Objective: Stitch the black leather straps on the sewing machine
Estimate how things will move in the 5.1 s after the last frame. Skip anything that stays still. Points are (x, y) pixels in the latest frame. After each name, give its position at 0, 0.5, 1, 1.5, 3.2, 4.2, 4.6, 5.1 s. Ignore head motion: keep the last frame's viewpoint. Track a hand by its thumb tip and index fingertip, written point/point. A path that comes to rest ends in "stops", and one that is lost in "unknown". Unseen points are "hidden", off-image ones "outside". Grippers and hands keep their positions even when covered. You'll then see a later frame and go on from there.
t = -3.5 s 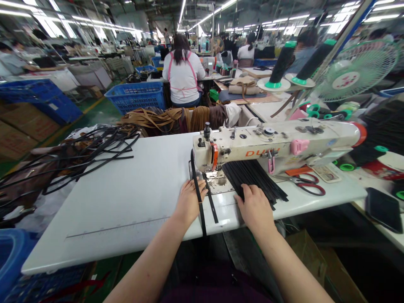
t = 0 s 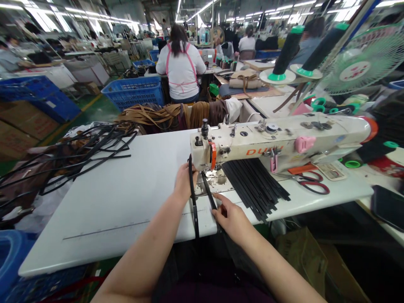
black leather strap: (194, 202) (201, 220) hidden hidden hidden hidden hidden hidden
black leather strap: (213, 205) (211, 203) (208, 189) (196, 188) (198, 200) (198, 199) (200, 211) (206, 221)
black leather strap: hidden hidden hidden (238, 202) (215, 207) (214, 205) (214, 204) (211, 199)
left hand: (197, 170)/(200, 171) (204, 189)/(207, 183) (203, 188)/(207, 182) (203, 188)/(207, 182) (201, 163)/(198, 158) (198, 164)/(199, 161) (200, 180)/(203, 176) (205, 189)/(207, 183)
right hand: (215, 210)/(212, 194) (234, 192)/(233, 184) (238, 187)/(234, 184) (234, 206)/(231, 204) (216, 212)/(211, 201) (215, 210)/(210, 199) (217, 211)/(212, 198) (240, 189)/(242, 180)

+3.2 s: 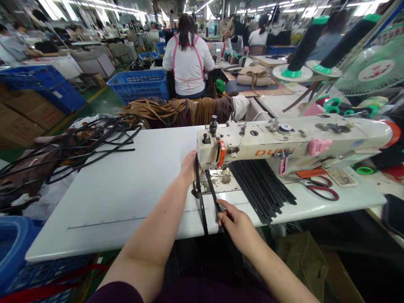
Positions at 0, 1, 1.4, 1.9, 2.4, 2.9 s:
black leather strap: (201, 198) (200, 197) (202, 210) (208, 220) hidden hidden
black leather strap: (217, 206) (217, 205) (217, 204) (213, 198) (211, 188) (196, 169)
left hand: (205, 161)/(202, 155) (202, 162)/(203, 158) (204, 178)/(207, 174) (208, 188)/(210, 181) stops
right hand: (219, 212)/(214, 200) (218, 210)/(213, 198) (220, 211)/(215, 197) (244, 190)/(247, 181) (245, 188)/(246, 183) (243, 189)/(243, 183)

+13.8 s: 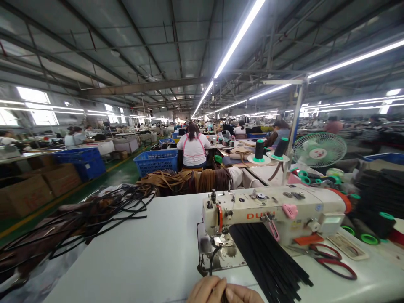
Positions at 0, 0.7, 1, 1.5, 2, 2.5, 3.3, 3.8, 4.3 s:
metal bobbin case: hidden (222, 276) (226, 266) (217, 258) (214, 257) (214, 274) (210, 274) (206, 272) (202, 271)
bobbin of black thread: hidden hidden hidden (227, 270) (228, 271) (229, 272) (222, 273) (218, 270) (214, 267)

